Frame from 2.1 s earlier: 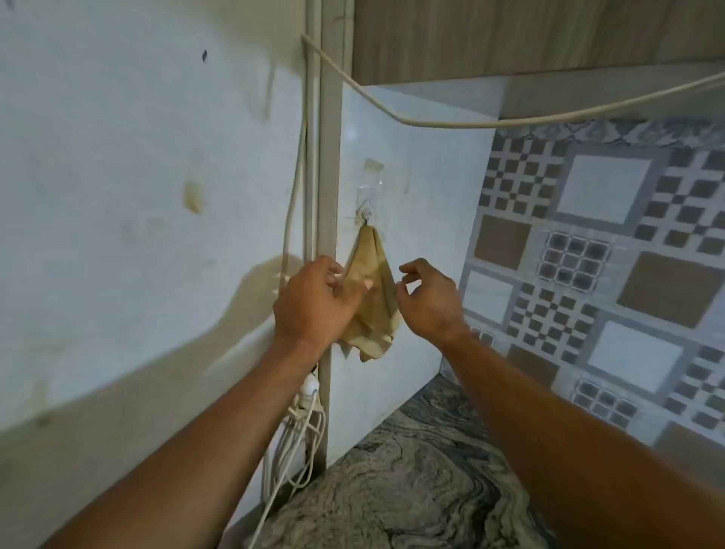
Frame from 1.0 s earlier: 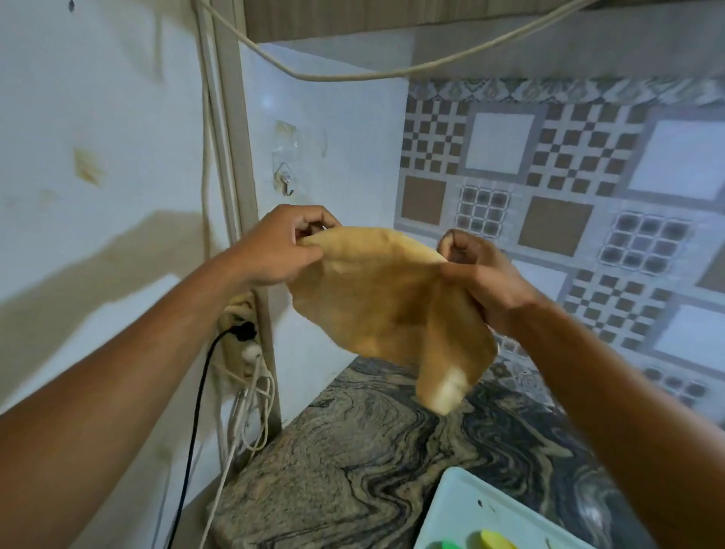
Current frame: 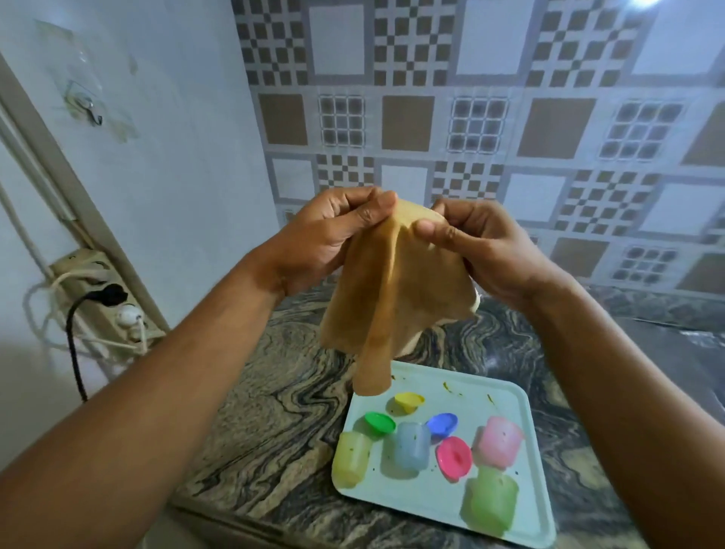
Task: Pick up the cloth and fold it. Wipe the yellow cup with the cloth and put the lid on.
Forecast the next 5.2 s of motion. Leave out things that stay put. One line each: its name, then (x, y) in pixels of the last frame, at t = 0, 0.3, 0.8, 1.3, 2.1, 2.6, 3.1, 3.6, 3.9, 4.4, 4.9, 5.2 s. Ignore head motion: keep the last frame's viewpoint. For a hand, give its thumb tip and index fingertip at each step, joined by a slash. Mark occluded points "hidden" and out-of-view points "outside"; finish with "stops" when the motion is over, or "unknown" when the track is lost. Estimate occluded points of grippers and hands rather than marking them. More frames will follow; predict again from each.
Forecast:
tan cloth: (394, 289) (424, 313) (441, 353) (439, 418) (469, 464) (486, 429) (497, 328) (521, 324) (505, 343) (507, 352) (509, 311) (542, 337)
yellow cup: (351, 457) (351, 457) (351, 457) (351, 457) (357, 436) (396, 353) (420, 305) (412, 286) (420, 293) (422, 284) (448, 318) (433, 293)
left hand: (390, 202)/(403, 225) (411, 213)/(417, 215) (391, 278)/(396, 282) (410, 386)/(423, 394) (362, 467)/(361, 411) (413, 391)/(387, 317) (445, 343)/(408, 267) (433, 329)/(370, 268) (444, 343)/(398, 261) (433, 331)/(389, 257) (455, 355)/(424, 284) (437, 345)/(390, 276)
right hand: (423, 223)/(424, 240) (437, 247)/(402, 263) (430, 320)/(422, 304) (430, 371)/(442, 377) (468, 394)/(460, 403) (482, 373)/(474, 360) (458, 297)/(492, 293) (511, 277)/(527, 278) (473, 311)/(513, 302) (464, 323)/(509, 312) (472, 286)/(496, 282) (514, 304)/(539, 295)

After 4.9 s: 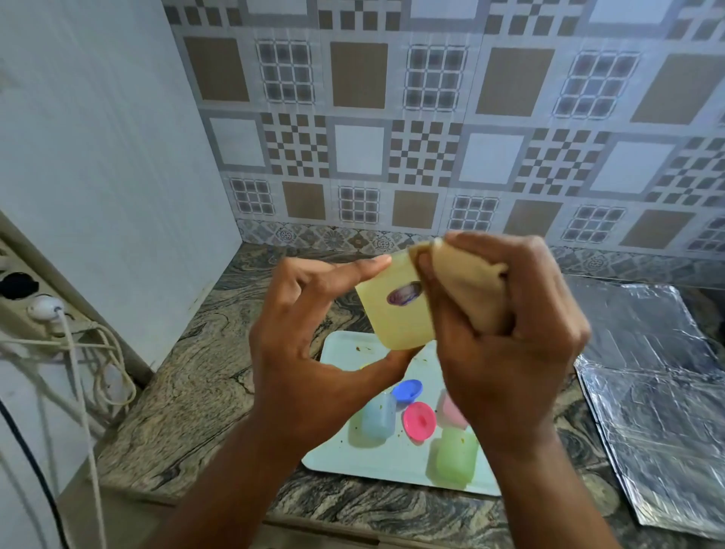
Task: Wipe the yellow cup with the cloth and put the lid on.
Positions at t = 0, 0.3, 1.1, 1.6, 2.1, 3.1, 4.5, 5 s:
tan cloth: (468, 285) (502, 312) (448, 314) (478, 324) (459, 298) (486, 285) (459, 324) (474, 315)
yellow cup: (398, 301) (381, 272) (388, 288) (379, 262) (395, 282) (406, 292) (388, 281) (367, 275)
left hand: (413, 335)/(375, 259) (394, 325)/(338, 251) (409, 326)/(363, 243) (397, 320)/(336, 236) (415, 326)/(372, 246) (417, 337)/(358, 255) (404, 308)/(360, 246) (351, 268)/(383, 255)
right hand: (428, 259)/(454, 253) (473, 277)/(499, 266) (411, 288)/(443, 270) (445, 291)/(481, 283) (422, 274)/(454, 260) (451, 249)/(483, 243) (423, 293)/(460, 278) (458, 272)/(470, 276)

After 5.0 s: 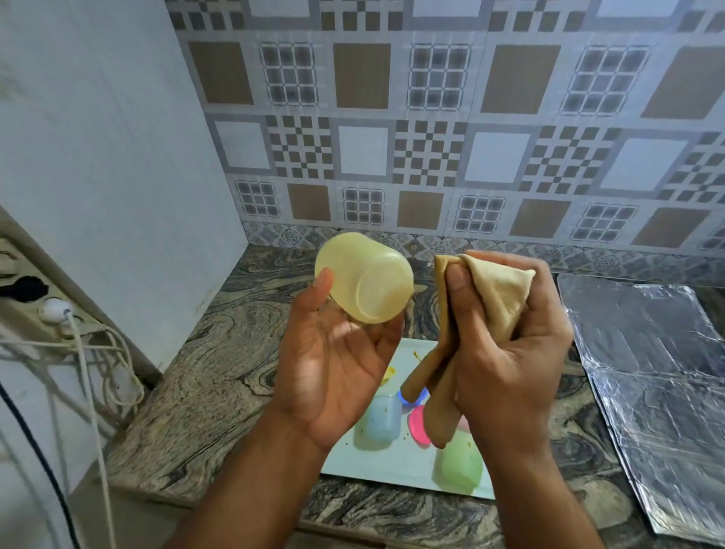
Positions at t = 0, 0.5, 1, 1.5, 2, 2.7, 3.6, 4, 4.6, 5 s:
tan cloth: (476, 317) (427, 339) (450, 311) (413, 357) (427, 381) (514, 412) (455, 366) (453, 353) (479, 327) (454, 345)
yellow cup: (364, 277) (366, 271) (387, 316) (284, 375) (275, 439) hidden hidden hidden hidden (278, 434)
yellow lid with knob: (389, 374) (389, 374) (389, 374) (389, 374) (389, 374) (389, 372) (405, 341) (404, 372) (403, 359) (399, 335)
left hand: (349, 270)/(384, 257) (368, 273)/(376, 268) (409, 348)/(365, 273) (305, 400)/(281, 354) (287, 460)/(275, 415) (389, 378)/(389, 370) (388, 343)/(395, 339) (386, 360)/(390, 366) (377, 354)/(384, 354) (386, 338)/(384, 339)
right hand: (459, 274)/(472, 277) (431, 287)/(433, 292) (425, 264)/(439, 271) (394, 308)/(403, 311) (407, 336)/(414, 334) (499, 367)/(501, 363) (436, 338)/(463, 340) (426, 324)/(456, 338) (460, 287)/(495, 308) (431, 312)/(461, 331)

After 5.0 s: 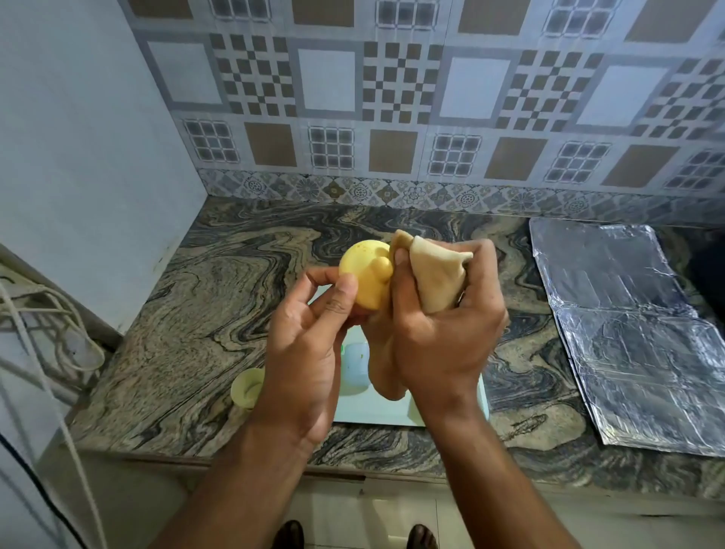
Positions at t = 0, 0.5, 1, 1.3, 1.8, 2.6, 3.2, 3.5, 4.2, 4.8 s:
tan cloth: (428, 281) (453, 284) (405, 280) (410, 274) (434, 278) (424, 278) (432, 275) (444, 283) (482, 257) (448, 302)
yellow lid with knob: (369, 274) (344, 268) (330, 263) (337, 260) (351, 269) (358, 266) (372, 288) (383, 281) (397, 300) (366, 275)
left hand: (356, 277)/(354, 279) (326, 269)/(327, 270) (338, 253)/(355, 251) (358, 294)/(361, 260) (363, 292)/(377, 267) (363, 278)/(376, 263) (372, 277)/(386, 285) (377, 296)/(395, 270) (378, 297)/(389, 299) (357, 290)/(369, 266)
right hand: (403, 247)/(436, 265) (432, 249)/(458, 246) (379, 251)/(408, 242) (380, 250)/(412, 243) (410, 245)/(434, 242) (395, 262)/(425, 249) (399, 249)/(420, 238) (409, 258)/(440, 247) (441, 232)/(469, 214) (434, 255)/(450, 244)

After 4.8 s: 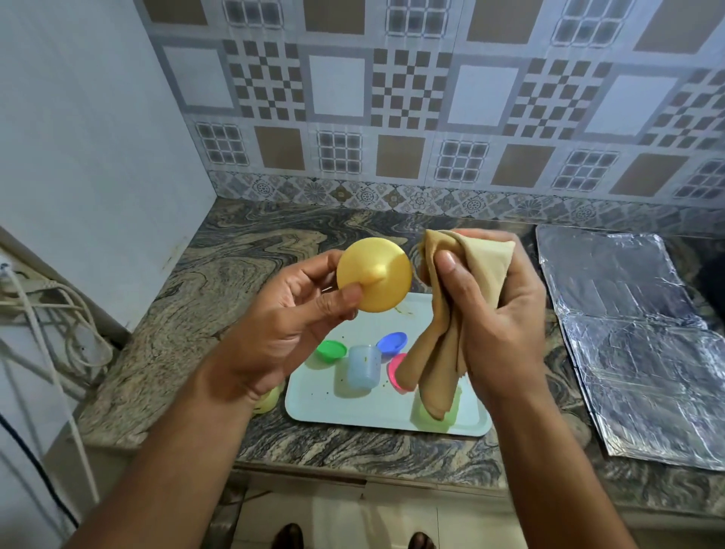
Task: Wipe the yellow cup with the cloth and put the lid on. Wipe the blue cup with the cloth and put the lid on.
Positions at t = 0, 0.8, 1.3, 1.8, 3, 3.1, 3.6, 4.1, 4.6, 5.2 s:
tan cloth: (453, 306) (408, 323) (395, 343) (393, 352) (442, 348) (451, 355) (493, 373) (478, 303) (486, 243) (468, 263)
yellow lid with knob: (374, 275) (328, 299) (216, 390) (223, 396) (244, 377) stops
blue cup: (364, 367) (364, 367) (364, 367) (364, 367) (364, 367) (364, 367) (372, 336) (391, 262) (405, 267) (394, 240)
left hand: (363, 292)/(376, 269) (351, 303)/(337, 288) (246, 380)/(235, 377) (254, 388)/(245, 381) (299, 382)/(287, 349) (336, 390)/(329, 346) (374, 361)/(364, 312) (408, 307)/(383, 218) (415, 303)/(386, 224) (420, 282)/(384, 196)
right hand: (440, 259)/(455, 249) (390, 282)/(406, 266) (374, 305)/(391, 292) (376, 317)/(390, 306) (426, 309)/(444, 300) (435, 314)/(455, 305) (476, 332)/(495, 320) (435, 284)/(474, 270) (452, 214)/(488, 219) (426, 250)/(463, 236)

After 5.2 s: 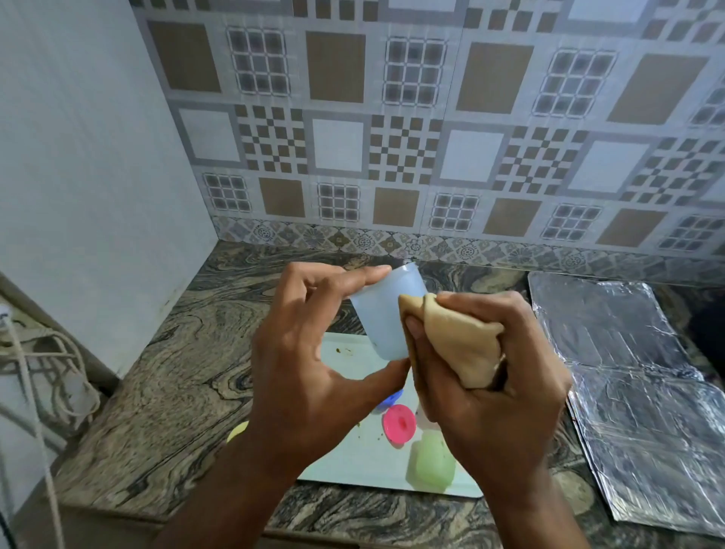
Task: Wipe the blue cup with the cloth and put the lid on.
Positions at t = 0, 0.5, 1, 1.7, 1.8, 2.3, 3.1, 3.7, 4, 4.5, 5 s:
tan cloth: (457, 337) (480, 345) (457, 315) (476, 353) (473, 353) (484, 300) (496, 308) (451, 365) (477, 318) (462, 362) (463, 324)
blue cup: (386, 311) (381, 300) (387, 318) (379, 293) (378, 295) (372, 294) (373, 314) (386, 309) (392, 330) (374, 302) (375, 331)
left hand: (412, 351)/(377, 268) (401, 348)/(343, 262) (415, 354)/(378, 271) (402, 339)/(344, 256) (402, 334)/(349, 259) (393, 342)/(325, 275) (388, 362)/(321, 281) (402, 349)/(362, 264) (408, 367)/(366, 286) (390, 351)/(336, 265) (359, 320)/(361, 285)
right hand: (417, 322)/(451, 311) (444, 314)/(478, 310) (417, 294)/(448, 285) (438, 322)/(476, 313) (435, 320)/(474, 311) (445, 268)/(475, 269) (456, 275)/(489, 276) (408, 341)/(445, 324) (435, 284)/(476, 282) (424, 332)/(461, 319) (425, 293)/(455, 290)

